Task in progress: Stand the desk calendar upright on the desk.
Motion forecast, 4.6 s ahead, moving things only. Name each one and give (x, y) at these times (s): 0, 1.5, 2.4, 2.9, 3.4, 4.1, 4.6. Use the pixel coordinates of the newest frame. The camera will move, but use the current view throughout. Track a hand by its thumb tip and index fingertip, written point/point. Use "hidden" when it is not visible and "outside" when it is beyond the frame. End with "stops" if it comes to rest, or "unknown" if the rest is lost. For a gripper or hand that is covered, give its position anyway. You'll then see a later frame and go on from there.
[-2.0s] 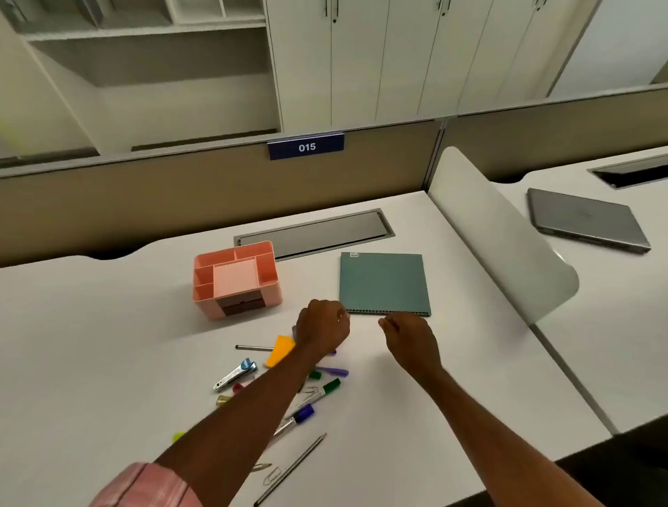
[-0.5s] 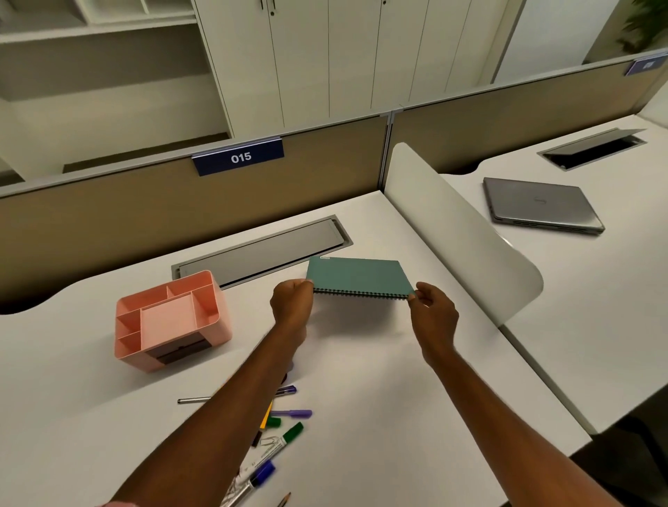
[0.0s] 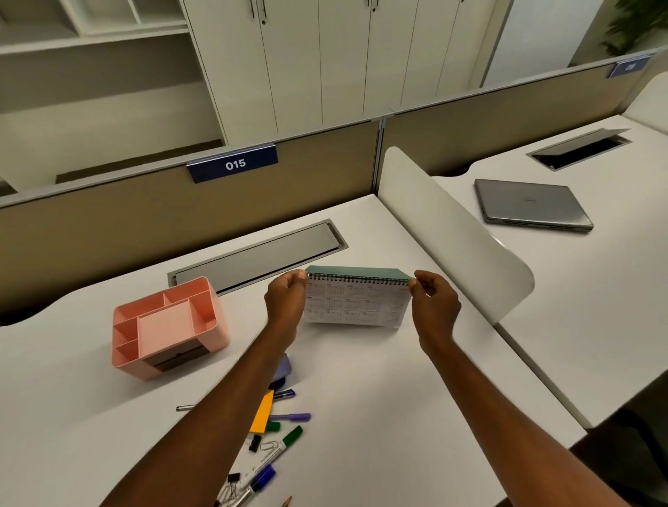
green spiral desk calendar: (357, 295) (357, 276) stops
left hand: (298, 270)/(310, 278) (323, 276)/(318, 260) (319, 273)/(317, 275) (319, 276)/(318, 280) (318, 276)/(318, 281) (303, 271)/(312, 279) (291, 291)/(288, 290)
right hand: (415, 282)/(417, 274) (386, 290)/(396, 276) (386, 290)/(399, 283) (380, 296)/(400, 286) (380, 293)/(395, 284) (386, 287)/(403, 287) (381, 316)/(416, 311)

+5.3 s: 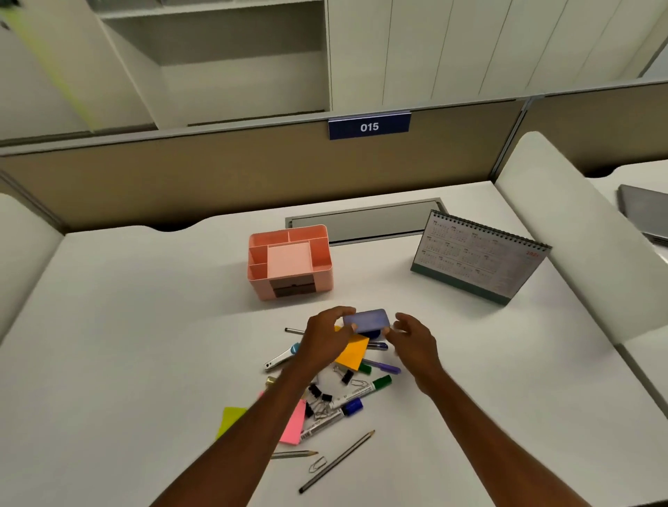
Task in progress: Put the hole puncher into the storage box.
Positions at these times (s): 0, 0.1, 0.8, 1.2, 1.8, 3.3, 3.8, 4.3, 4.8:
purple hole puncher: (366, 322) (366, 322) (367, 322) (364, 313) (357, 297) (320, 246) (322, 258) stops
left hand: (351, 325)/(353, 312) (353, 331)/(352, 314) (343, 326)/(347, 316) (338, 320)/(343, 312) (326, 304)/(333, 299) (306, 258)/(304, 232) (320, 270)/(312, 247) (320, 275)/(317, 253) (322, 277)/(317, 254)
right hand: (388, 328)/(397, 315) (386, 328)/(386, 316) (389, 329)/(380, 316) (377, 307)/(374, 295) (371, 281)/(364, 281) (323, 252)/(323, 226) (328, 266)/(320, 244) stops

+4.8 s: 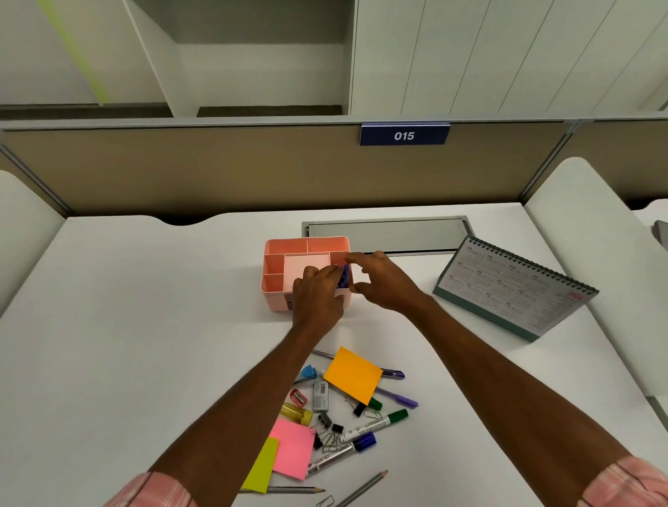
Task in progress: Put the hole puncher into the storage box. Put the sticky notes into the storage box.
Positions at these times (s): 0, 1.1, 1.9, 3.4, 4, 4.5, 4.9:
orange sticky notes: (353, 375) (361, 379) (355, 293) (327, 244) stops
left hand: (343, 295)/(339, 270) (349, 388)/(359, 348) (340, 294)/(334, 286) (316, 242)/(312, 241) (317, 246)/(314, 239) (324, 267)/(323, 260) (315, 347)/(315, 343)
right hand: (353, 288)/(345, 257) (371, 392)/(381, 362) (376, 286)/(373, 281) (339, 247)/(341, 245) (339, 253)/(338, 241) (335, 264)/(330, 263) (315, 362)/(316, 341)

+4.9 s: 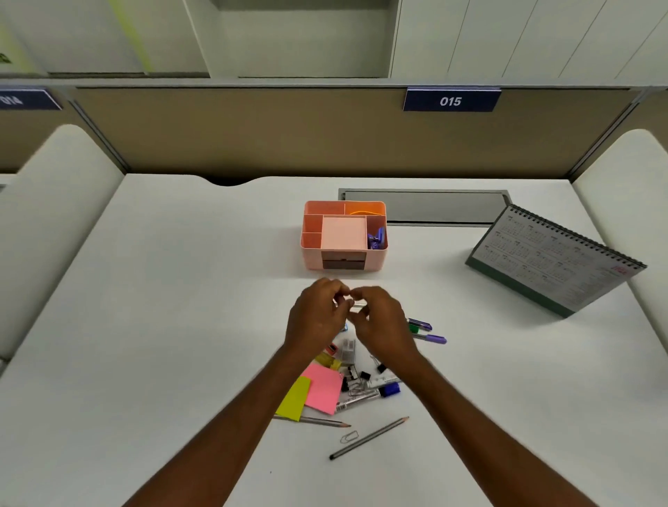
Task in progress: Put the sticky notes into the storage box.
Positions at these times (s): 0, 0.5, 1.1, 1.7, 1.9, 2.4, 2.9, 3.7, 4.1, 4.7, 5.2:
pink sticky notes: (323, 387) (322, 394) (321, 396) (319, 398) (326, 367) (358, 291) (368, 212) stops
left hand: (349, 299)/(349, 296) (322, 373)/(325, 366) (324, 392)/(318, 366) (310, 378)/(313, 376) (311, 360)/(311, 357) (342, 286)/(339, 275) (350, 202)/(349, 194) (349, 198)/(350, 196) (355, 207)/(352, 203) (352, 208)/(348, 201) (357, 277)/(360, 268)
right hand: (348, 313)/(350, 294) (326, 401)/(341, 376) (337, 383)/(338, 374) (335, 389)/(337, 378) (344, 385)/(347, 380) (380, 288)/(375, 280) (389, 202)/(384, 197) (378, 203)/(378, 201) (375, 212)/(379, 207) (368, 217)/(376, 207) (370, 273)/(361, 266)

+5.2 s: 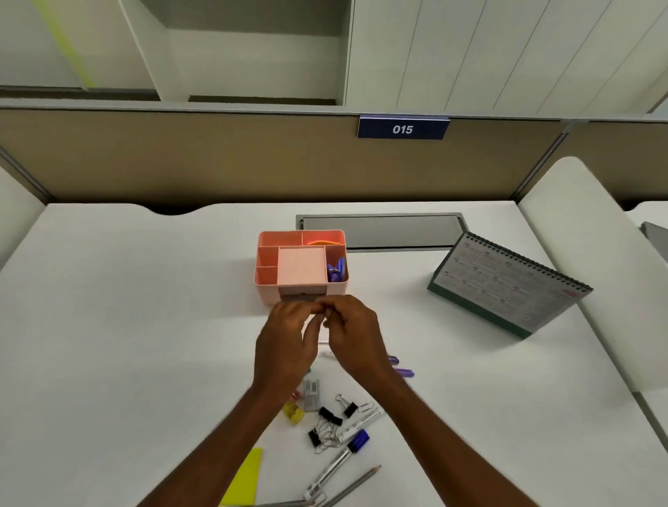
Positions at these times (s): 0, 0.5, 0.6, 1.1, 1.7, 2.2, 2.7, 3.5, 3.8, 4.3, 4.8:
yellow-green sticky notes: (242, 479) (242, 479) (242, 479) (238, 461) (260, 459) (268, 438) (310, 318) (323, 223) (324, 236) stops
left hand: (317, 318)/(320, 308) (301, 460)/(303, 441) (297, 480)/(298, 458) (263, 480)/(205, 451) (266, 479)/(235, 428) (251, 440)/(246, 434) (296, 305)/(295, 293) (304, 216)/(304, 210) (308, 226)/(307, 224) (314, 238)/(307, 234) (313, 236)/(309, 232)
right hand: (331, 312)/(321, 305) (310, 440)/(296, 431) (303, 459)/(290, 447) (291, 487)/(285, 468) (265, 489)/(279, 445) (285, 435)/(286, 418) (330, 311)/(324, 299) (346, 215)/(341, 212) (338, 227)/(338, 228) (328, 248)/(337, 239) (332, 247)/(334, 235)

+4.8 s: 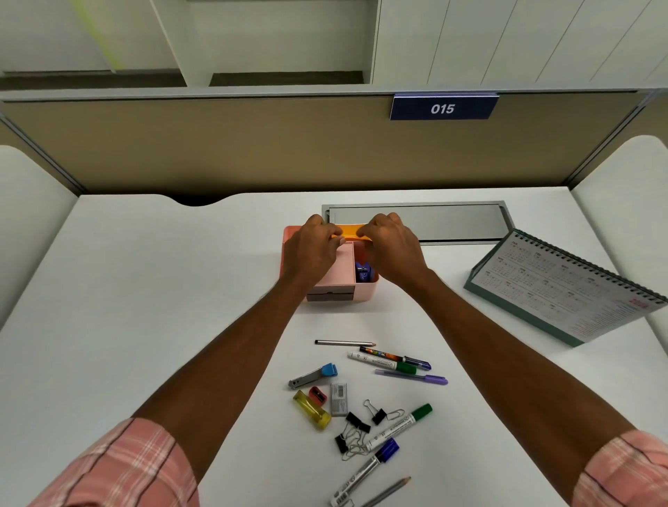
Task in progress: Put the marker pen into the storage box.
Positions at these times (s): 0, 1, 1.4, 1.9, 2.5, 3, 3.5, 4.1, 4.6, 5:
white marker with green cap: (399, 426) (399, 426) (392, 436) (386, 408) (284, 292) (282, 245) (285, 250) stops
white marker with green cap: (382, 363) (382, 363) (382, 363) (382, 363) (375, 366) (377, 362) (382, 359) (403, 352) (386, 376) (356, 367)
left hand: (341, 233)/(336, 227) (361, 426)/(363, 413) (370, 452)/(371, 439) (394, 415)/(382, 368) (277, 274)/(274, 255) (281, 233)/(271, 224) (285, 241)/(278, 232) (285, 243)/(263, 223) (392, 366)/(388, 346) (350, 353)/(347, 334)
right hand: (361, 245)/(363, 231) (388, 426)/(378, 409) (420, 442)/(407, 429) (402, 422)/(380, 390) (400, 383)/(399, 375) (398, 378)/(396, 367) (396, 365)/(394, 352) (400, 357)/(401, 342) (380, 372)/(387, 329) (370, 414)/(377, 363)

